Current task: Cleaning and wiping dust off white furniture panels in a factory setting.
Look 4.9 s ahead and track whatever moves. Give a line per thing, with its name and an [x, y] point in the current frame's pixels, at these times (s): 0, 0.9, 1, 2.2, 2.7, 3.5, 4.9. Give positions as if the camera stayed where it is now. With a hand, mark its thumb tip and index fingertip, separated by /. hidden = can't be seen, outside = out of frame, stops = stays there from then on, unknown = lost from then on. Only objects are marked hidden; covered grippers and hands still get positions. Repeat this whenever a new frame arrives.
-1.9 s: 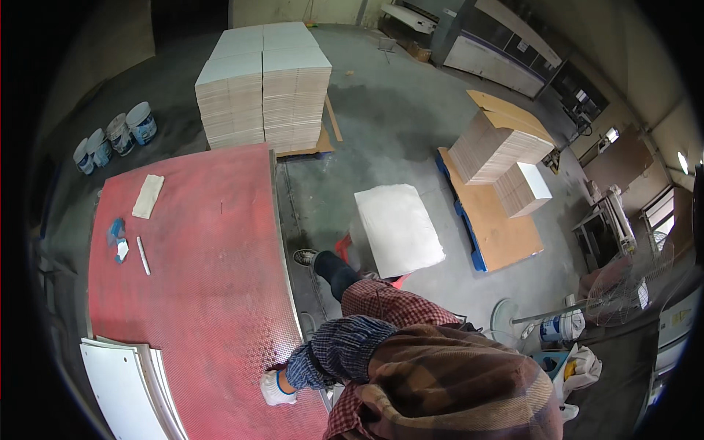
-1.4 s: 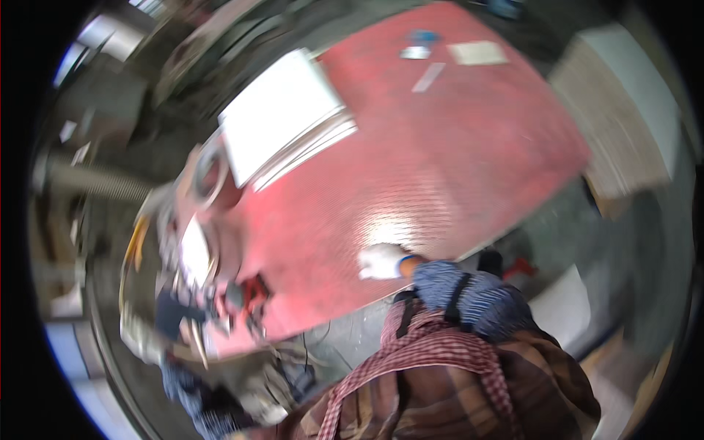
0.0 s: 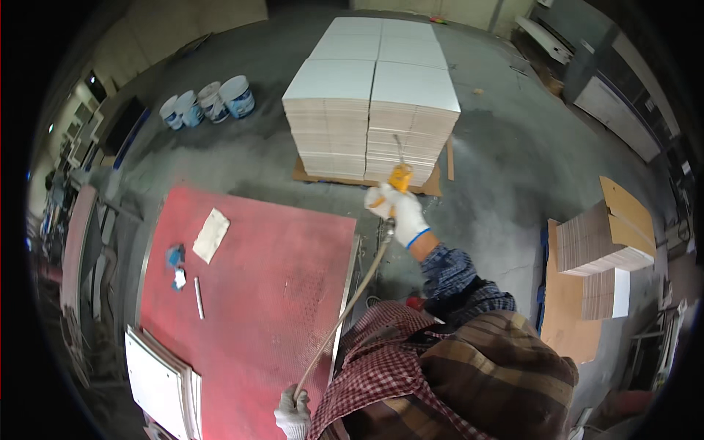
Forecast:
yellow air blow gun with hose: [399, 178] [467, 13] [462, 18] [432, 92] [431, 155] [360, 132] [520, 118]
left hand: [300, 396]/[294, 389] [332, 219]/[324, 219] [333, 211]/[327, 212] [319, 183]/[322, 191] [339, 188]/[342, 189] [304, 216]/[311, 223] [382, 182]/[379, 180]
right hand: [384, 184]/[378, 185] [458, 64]/[454, 77] [451, 66]/[448, 78] [443, 138]/[445, 137] [433, 192]/[439, 190] [361, 158]/[369, 151] [511, 157]/[503, 169]

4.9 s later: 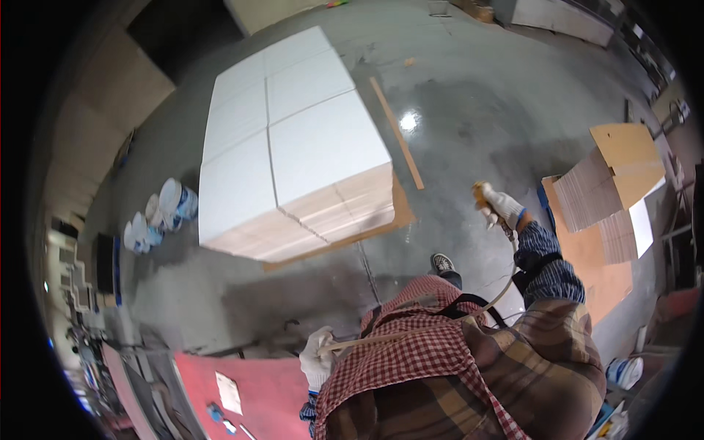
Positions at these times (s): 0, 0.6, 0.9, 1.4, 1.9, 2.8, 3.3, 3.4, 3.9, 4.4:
yellow air blow gun with hose: [481, 195] [438, 114] [438, 91] [446, 93] [432, 107] [295, 95] [334, 230] [337, 238] [259, 237] [187, 286]
left hand: [331, 339]/[328, 331] [401, 290]/[397, 283] [420, 255]/[419, 252] [387, 295]/[388, 293] [412, 295]/[407, 286] [322, 327]/[322, 320] [311, 370]/[312, 363] [308, 370]/[310, 363] [303, 381]/[305, 374] [300, 359]/[294, 358]
right hand: [481, 190]/[475, 205] [431, 114]/[443, 128] [430, 86]/[438, 102] [439, 88]/[445, 103] [427, 106]/[429, 118] [291, 105]/[303, 100] [337, 242]/[341, 221] [341, 249]/[344, 228] [267, 244]/[272, 229] [191, 284]/[185, 272]

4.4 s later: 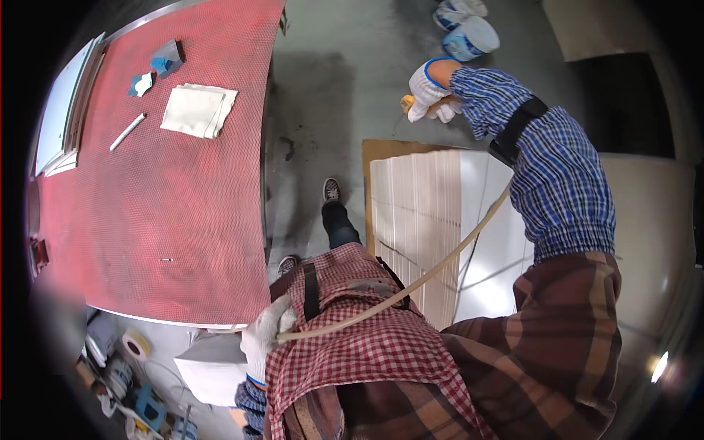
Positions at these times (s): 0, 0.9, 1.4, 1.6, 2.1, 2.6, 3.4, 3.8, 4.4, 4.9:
yellow air blow gun with hose: [408, 104] [577, 148] [503, 122] [482, 120] [437, 126] [580, 139] [544, 139] [514, 135] [512, 144] [502, 125]
left hand: [285, 320]/[282, 303] [297, 226]/[288, 220] [290, 211]/[285, 202] [286, 205]/[281, 200] [290, 202]/[284, 198] [332, 184]/[324, 187] [336, 173]/[325, 184] [333, 175]/[324, 186] [311, 193]/[310, 190] [317, 196]/[309, 200]
right hand: [409, 117]/[432, 115] [573, 147]/[577, 146] [499, 125]/[511, 133] [483, 127]/[496, 130] [440, 135]/[455, 134] [568, 143]/[573, 141] [536, 138]/[541, 136] [517, 138]/[522, 141] [508, 148]/[513, 144] [494, 131]/[500, 126]

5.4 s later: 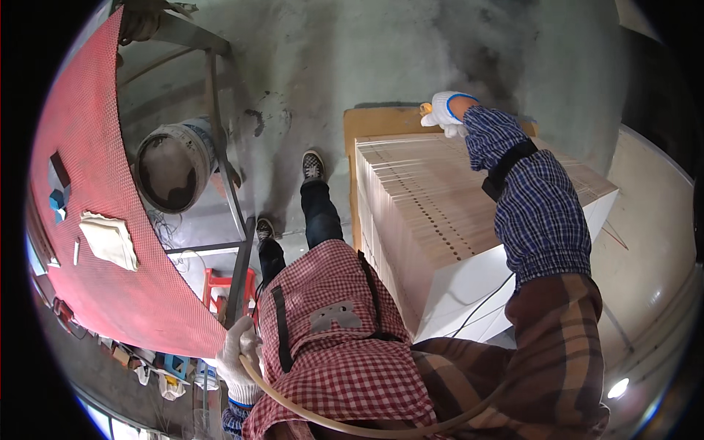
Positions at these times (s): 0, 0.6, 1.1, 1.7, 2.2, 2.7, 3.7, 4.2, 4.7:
yellow air blow gun with hose: [426, 110] [547, 197] [474, 113] [603, 182] [624, 186] [591, 306] [448, 426] [429, 398] [394, 406]
left hand: [245, 337]/[243, 321] [270, 338]/[266, 316] [258, 328]/[256, 314] [287, 324]/[285, 304] [287, 326]/[281, 300] [266, 353]/[262, 318] [310, 401]/[312, 389] [321, 403]/[321, 396] [239, 398]/[237, 392]
right hand: [423, 125]/[444, 130] [544, 209]/[561, 212] [470, 130]/[487, 133] [597, 199]/[606, 195] [623, 187]/[624, 188] [587, 298]/[588, 304] [454, 413]/[444, 412] [430, 381]/[425, 376] [390, 390]/[391, 382]

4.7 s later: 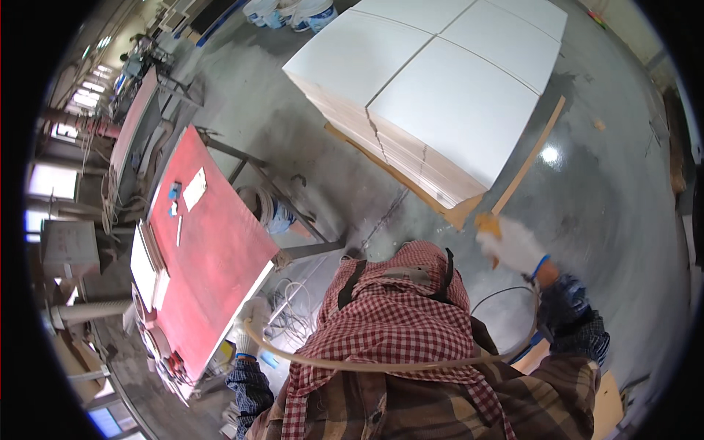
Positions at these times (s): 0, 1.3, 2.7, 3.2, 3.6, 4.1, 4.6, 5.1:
yellow air blow gun with hose: [488, 228] [161, 190] [170, 345] [179, 335] [173, 333] stops
left hand: [260, 307]/[262, 302] [196, 374]/[190, 372] [179, 362]/[178, 361] [193, 341]/[187, 340] [188, 320]/[183, 318] [250, 219]/[253, 209] [374, 150]/[378, 144] [370, 122]/[373, 126]
right hand: [489, 234]/[492, 231] [180, 141]/[177, 156] [260, 258]/[260, 269] [307, 287]/[305, 289] [339, 292]/[339, 296] [433, 287]/[425, 290] [456, 312]/[445, 307] [509, 242]/[497, 246]

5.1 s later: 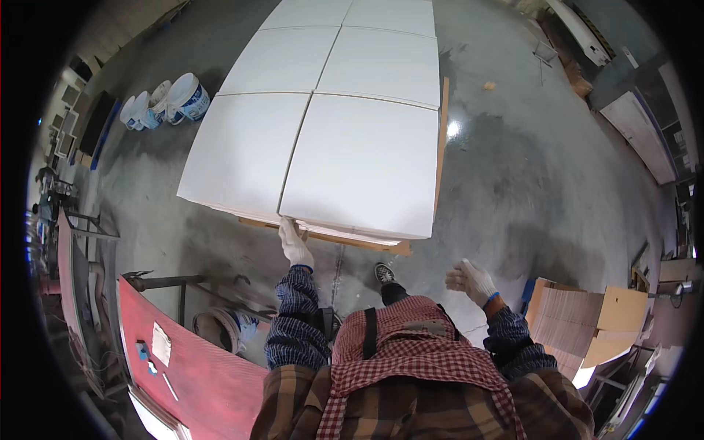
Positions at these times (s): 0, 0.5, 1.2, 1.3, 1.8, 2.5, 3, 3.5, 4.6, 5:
batch of white square panels: [365, 159] [365, 159] [358, 158] [360, 156] [367, 163] [368, 160] [367, 163] [383, 187] [385, 195] [393, 215]
left hand: [282, 219]/[285, 217] [277, 222]/[276, 224] [276, 229]/[278, 228] [274, 229]/[278, 224] [288, 244]/[287, 240] [297, 239]/[310, 229] [305, 243]/[312, 235] [299, 230]/[308, 229] [354, 269]/[355, 262] [341, 265]/[344, 265]
right hand: [464, 259]/[454, 267] [446, 216]/[437, 224] [445, 192]/[429, 196] [434, 200]/[429, 197] [440, 201]/[431, 202] [431, 131]/[427, 134] [435, 137]/[423, 140] [469, 204]/[459, 204] [480, 194]/[477, 190] [472, 201]/[460, 210]

